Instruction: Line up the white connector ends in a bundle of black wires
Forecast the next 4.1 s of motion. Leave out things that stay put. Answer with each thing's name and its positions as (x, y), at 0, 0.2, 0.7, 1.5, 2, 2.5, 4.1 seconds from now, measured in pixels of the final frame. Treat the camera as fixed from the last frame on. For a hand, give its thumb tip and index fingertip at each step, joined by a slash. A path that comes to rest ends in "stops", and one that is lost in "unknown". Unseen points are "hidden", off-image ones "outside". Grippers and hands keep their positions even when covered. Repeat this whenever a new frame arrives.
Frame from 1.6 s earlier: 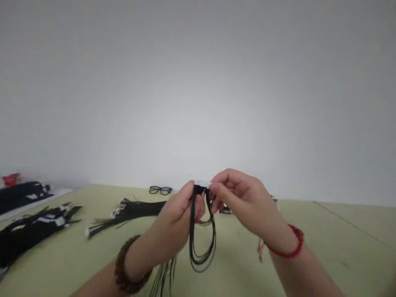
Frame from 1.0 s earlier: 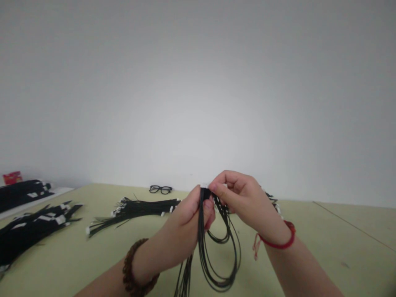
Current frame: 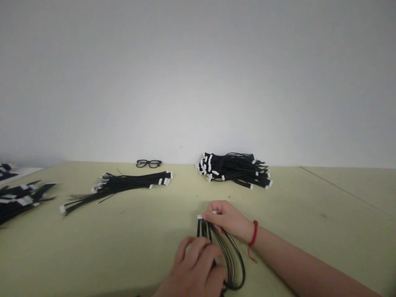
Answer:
black wire harness with white connectors: (217, 246) (216, 245) (203, 253) (207, 242) (205, 240) (202, 256) (194, 244)
right hand: (200, 213)/(203, 219) (199, 214)/(203, 220) (190, 245)/(201, 246) (192, 224)/(203, 235) (194, 220)/(201, 233) (191, 227)/(198, 230) (192, 233)/(206, 236)

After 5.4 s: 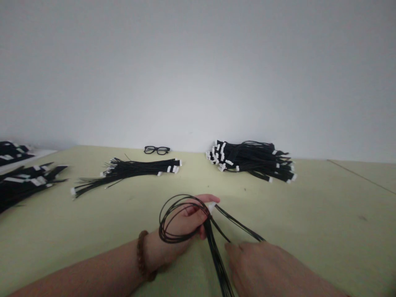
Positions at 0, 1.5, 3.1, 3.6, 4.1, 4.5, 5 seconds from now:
right hand: (244, 275)/(235, 290) (233, 234)/(226, 236) (235, 220)/(237, 236) (230, 220)/(236, 240) (240, 257)/(221, 246) (256, 207)/(252, 218) (238, 214)/(248, 230)

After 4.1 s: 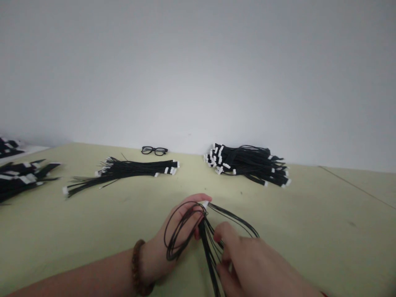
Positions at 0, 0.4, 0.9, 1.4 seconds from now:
right hand: (235, 262)/(217, 250) (253, 213)/(249, 223) (235, 219)/(244, 235) (234, 226)/(238, 246)

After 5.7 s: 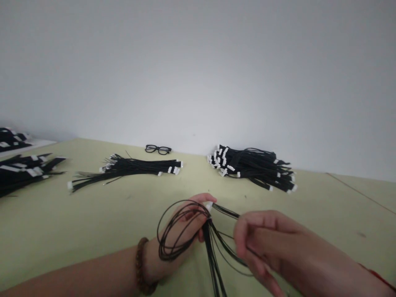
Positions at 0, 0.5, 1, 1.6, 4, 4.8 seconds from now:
black wire harness with white connectors: (203, 235) (213, 238) (210, 247) (212, 250) (208, 240) (206, 246)
left hand: (203, 216)/(209, 200) (208, 207)/(213, 203) (217, 220)/(221, 213) (219, 220)/(223, 216) unknown
right hand: (243, 244)/(237, 247) (300, 190)/(281, 200) (230, 222)/(243, 249) (230, 223)/(235, 247) (250, 224)/(256, 244) (233, 232)/(232, 243)

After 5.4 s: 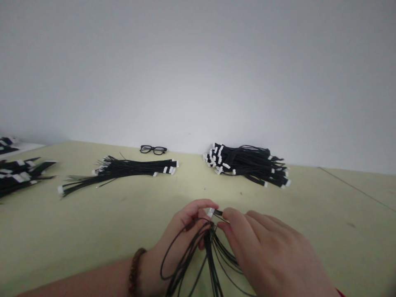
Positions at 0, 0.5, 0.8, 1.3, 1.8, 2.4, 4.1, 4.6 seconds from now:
black wire harness with white connectors: (205, 247) (203, 243) (203, 243) (209, 242) (200, 242) (201, 244) (200, 240) (206, 241)
left hand: (216, 218)/(217, 207) (211, 216)/(213, 204) (211, 215)/(212, 203) (213, 215)/(213, 204) (204, 211)/(212, 202) (212, 219)/(213, 205) unknown
right hand: (240, 225)/(229, 232) (219, 248)/(213, 267) (222, 252)/(215, 259) (307, 167)/(290, 179) (231, 226)/(242, 252) (235, 225)/(242, 248) (222, 242)/(224, 264) (297, 176)/(286, 188)

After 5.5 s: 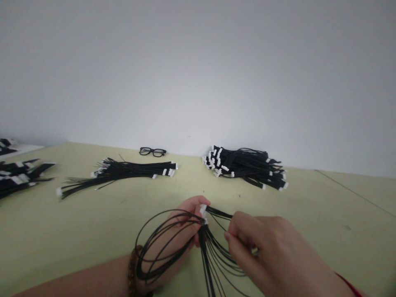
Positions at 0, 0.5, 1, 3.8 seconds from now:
left hand: (204, 219)/(204, 202) (183, 218)/(194, 213) (201, 216)/(207, 208) (208, 217)/(210, 206)
right hand: (229, 231)/(239, 251) (229, 232)/(236, 252) (228, 227)/(237, 250) (227, 228)/(229, 246)

